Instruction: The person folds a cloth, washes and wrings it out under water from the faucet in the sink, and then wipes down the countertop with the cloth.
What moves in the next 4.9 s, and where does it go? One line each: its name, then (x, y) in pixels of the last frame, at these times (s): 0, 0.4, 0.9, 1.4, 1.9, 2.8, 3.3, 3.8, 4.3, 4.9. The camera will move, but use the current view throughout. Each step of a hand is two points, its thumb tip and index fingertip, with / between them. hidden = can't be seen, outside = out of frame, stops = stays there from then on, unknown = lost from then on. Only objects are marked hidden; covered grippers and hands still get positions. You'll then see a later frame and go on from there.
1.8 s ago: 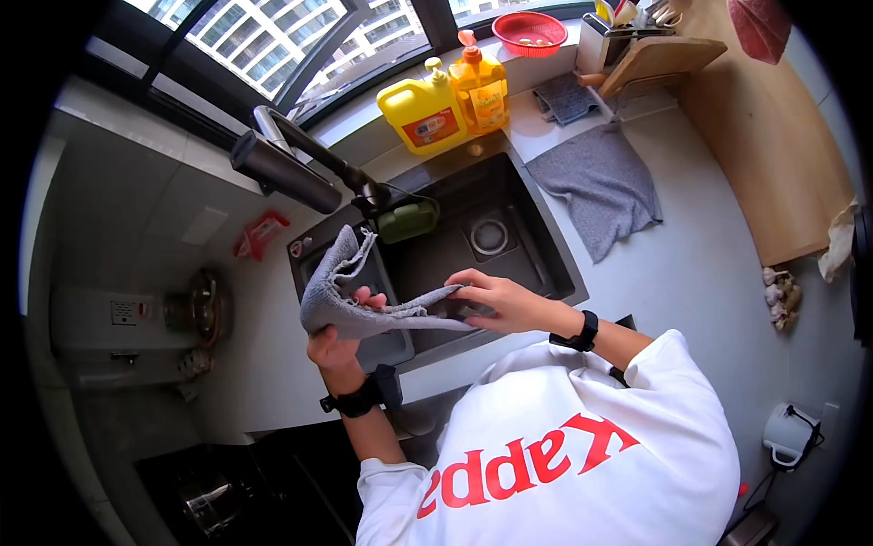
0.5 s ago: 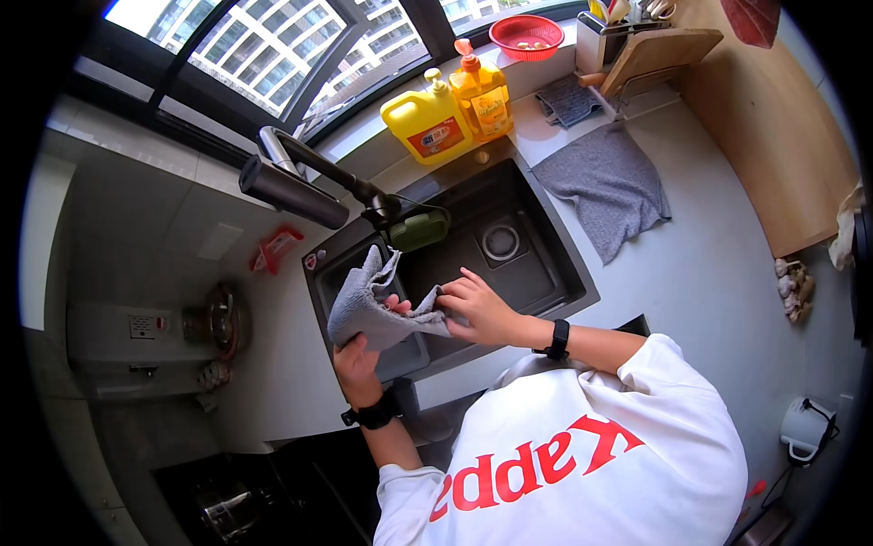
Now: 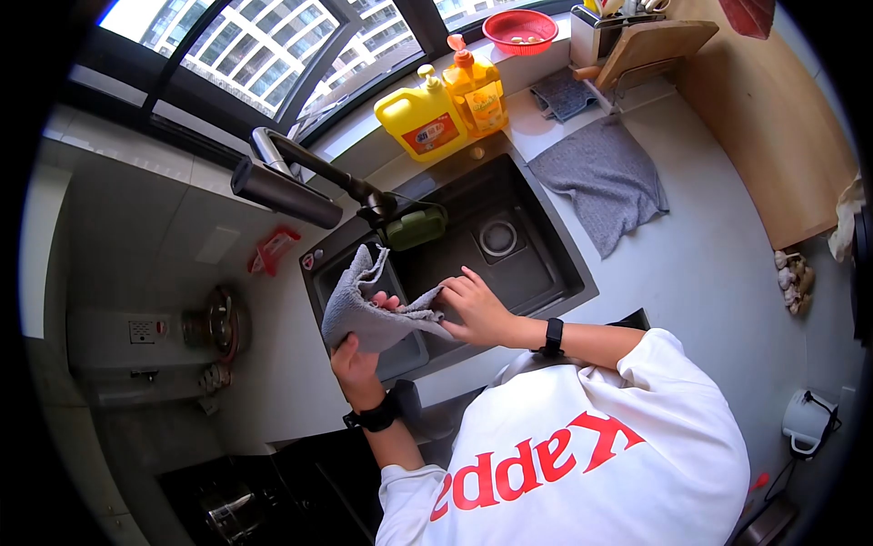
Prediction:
light gray cloth: (368, 314) (367, 316) (375, 309) (384, 306) (380, 303) (440, 280) (494, 265) (503, 274) (492, 277) (478, 280)
left hand: (349, 344)/(362, 293) (342, 342)/(350, 290) (331, 322)/(335, 278) (319, 309)/(319, 275) (316, 306)/(315, 270) (408, 284)/(406, 276) (475, 295)/(485, 258) (485, 300)/(498, 267) (466, 295)/(479, 264) (451, 285)/(457, 254)
right hand: (445, 320)/(445, 301) (453, 305)/(448, 298) (466, 297)/(465, 295) (468, 304)/(457, 284) (464, 306)/(462, 299) (510, 269)/(505, 268) (505, 249)/(495, 249) (504, 247)/(495, 256) (498, 253)/(488, 260) (495, 255)/(475, 272)

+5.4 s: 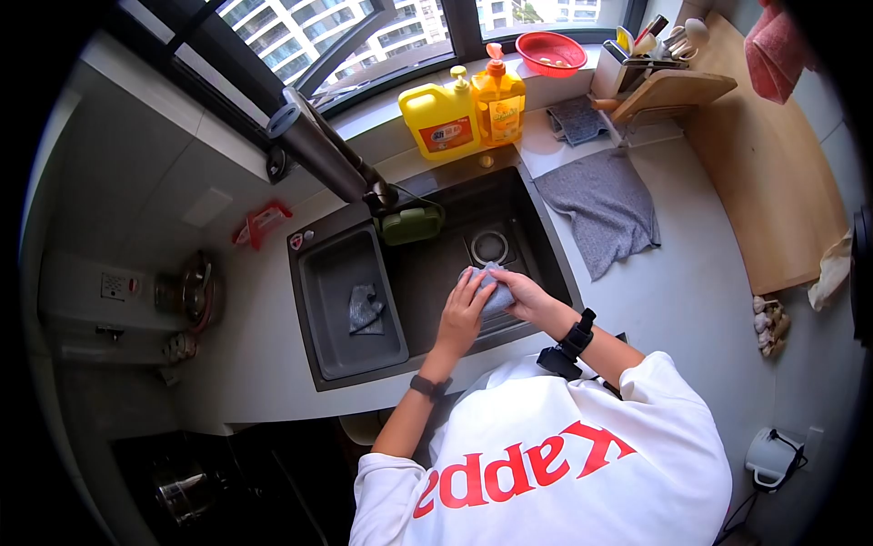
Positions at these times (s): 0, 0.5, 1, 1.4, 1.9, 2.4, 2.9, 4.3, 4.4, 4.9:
light gray cloth: (495, 291) (474, 281) (474, 283) (485, 284) (483, 291) (483, 283) (474, 292) (475, 295) (470, 295) (464, 297)
left hand: (475, 308)/(493, 284) (479, 306)/(447, 268) (417, 268)/(457, 257) (442, 266)/(452, 278) (457, 301)/(458, 291) (453, 295)/(454, 281) (447, 303)/(465, 289) (459, 294)/(468, 280) (458, 296)/(462, 287) (454, 318)/(452, 314)
right hand: (493, 270)/(484, 272) (476, 275)/(470, 263) (487, 259)/(477, 254) (514, 258)/(505, 257) (511, 278)/(501, 266) (515, 267)/(505, 255) (504, 291)/(478, 256) (482, 310)/(486, 302) (481, 305)/(484, 299) (472, 300)/(463, 293)

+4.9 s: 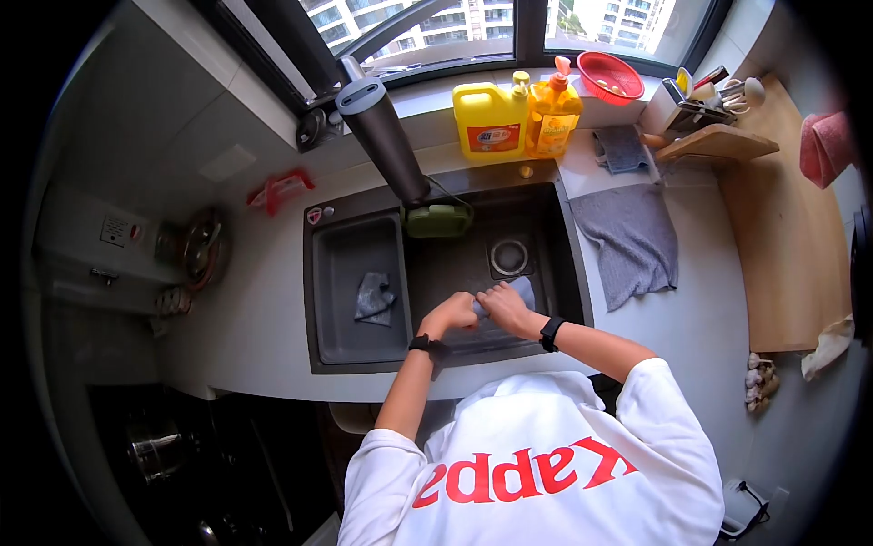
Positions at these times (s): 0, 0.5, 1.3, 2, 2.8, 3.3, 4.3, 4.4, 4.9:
light gray cloth: (483, 306) (483, 307) (487, 306) (489, 304) (482, 293) (499, 299) (486, 318) (486, 319) (515, 311)
left hand: (470, 326)/(468, 320) (457, 302)/(464, 292) (456, 304)/(482, 265) (492, 316)/(487, 317) (486, 306)/(481, 303) (484, 279)/(487, 268) (476, 324)/(477, 317) (476, 323)/(476, 317) (509, 325)/(514, 316)
right hand: (490, 310)/(482, 301) (486, 323)/(477, 305) (498, 319)/(472, 307) (498, 292)/(496, 287) (496, 290)/(482, 278) (513, 287)/(480, 300) (488, 331)/(485, 306) (490, 330)/(484, 301) (531, 323)/(515, 281)

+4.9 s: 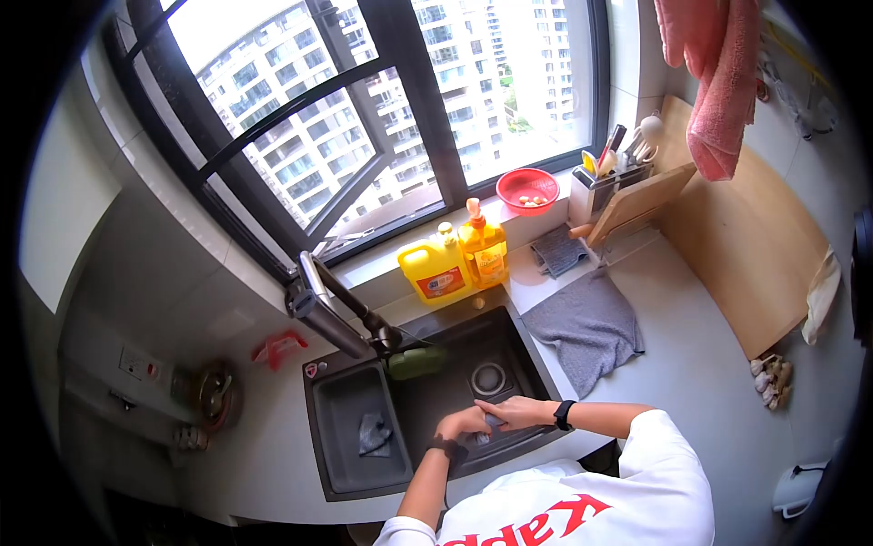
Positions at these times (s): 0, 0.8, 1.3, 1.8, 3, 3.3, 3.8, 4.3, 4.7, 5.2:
light gray cloth: (488, 423) (464, 419) (463, 429) (467, 442) (456, 444) (456, 452) (448, 451) (458, 460) (494, 467) (566, 489)
left hand: (488, 435)/(492, 428) (471, 427)/(465, 408) (467, 428)/(462, 421) (468, 448)/(460, 443) (455, 448)/(449, 433) (453, 459)/(453, 457) (453, 464)/(444, 448) (442, 465)/(442, 444) (467, 454)/(465, 439) (533, 475)/(532, 459)
right hand: (502, 429)/(478, 399) (486, 419)/(465, 406) (485, 428)/(465, 417) (488, 440)/(470, 429) (466, 458)/(462, 438) (467, 458)/(459, 440) (468, 453)/(448, 435) (489, 466)/(476, 447) (509, 481)/(512, 470) (593, 495)/(594, 479)

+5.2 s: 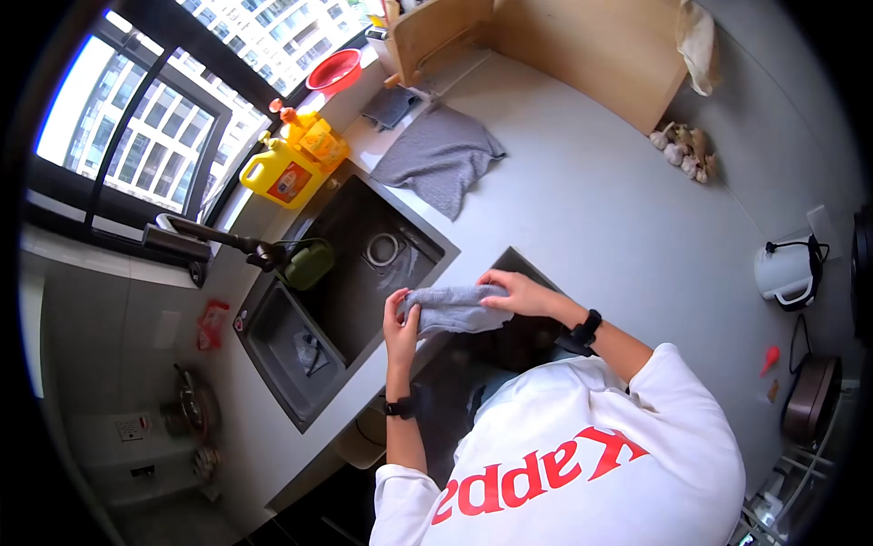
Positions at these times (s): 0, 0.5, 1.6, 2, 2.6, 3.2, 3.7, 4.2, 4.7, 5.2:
light gray cloth: (456, 308) (563, 236) (558, 164) (558, 123) (557, 122) (576, 173) (612, 214) (645, 247) (731, 345) (711, 400)
left hand: (416, 306)/(406, 290) (523, 232)/(515, 218) (562, 214)/(556, 188) (577, 173)/(564, 144) (581, 167)/(568, 147) (584, 239)/(580, 205) (612, 287)/(613, 248) (656, 328)/(654, 291) (700, 403)/(718, 376) (673, 415)/(696, 414)
right hand: (485, 304)/(482, 288) (598, 225)/(603, 215) (551, 142)/(567, 124) (550, 106)/(560, 92) (550, 102)/(561, 87) (570, 156)/(583, 137) (604, 194)/(618, 173) (629, 231)/(638, 207) (733, 327)/(747, 317) (726, 390)/(739, 392)

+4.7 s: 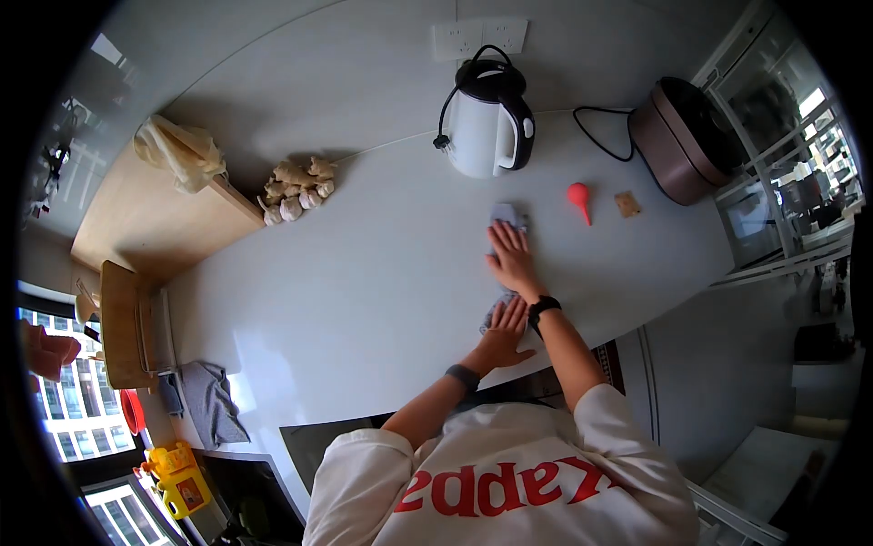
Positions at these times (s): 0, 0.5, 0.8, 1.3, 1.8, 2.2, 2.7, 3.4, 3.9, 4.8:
light gray cloth: (505, 273) (548, 330) (482, 350) (280, 363) (255, 392) (286, 394) (464, 356) (615, 307) (677, 267) (703, 240)
left hand: (533, 353)/(526, 309) (523, 385)/(543, 362) (451, 398)/(472, 380) (285, 413)/(283, 391) (298, 444)/(274, 418) (330, 450)/(313, 421) (471, 418)/(472, 393) (608, 364)/(603, 326) (670, 309)/(669, 280) (710, 273)/(702, 248)
right hand: (489, 255)/(492, 228) (557, 298)/(575, 279) (498, 316)/(521, 299) (267, 339)/(269, 315) (238, 384)/(229, 359) (273, 396)/(261, 373) (448, 359)/(449, 333) (620, 303)/(627, 286) (684, 266)/(689, 257) (705, 233)/(707, 224)

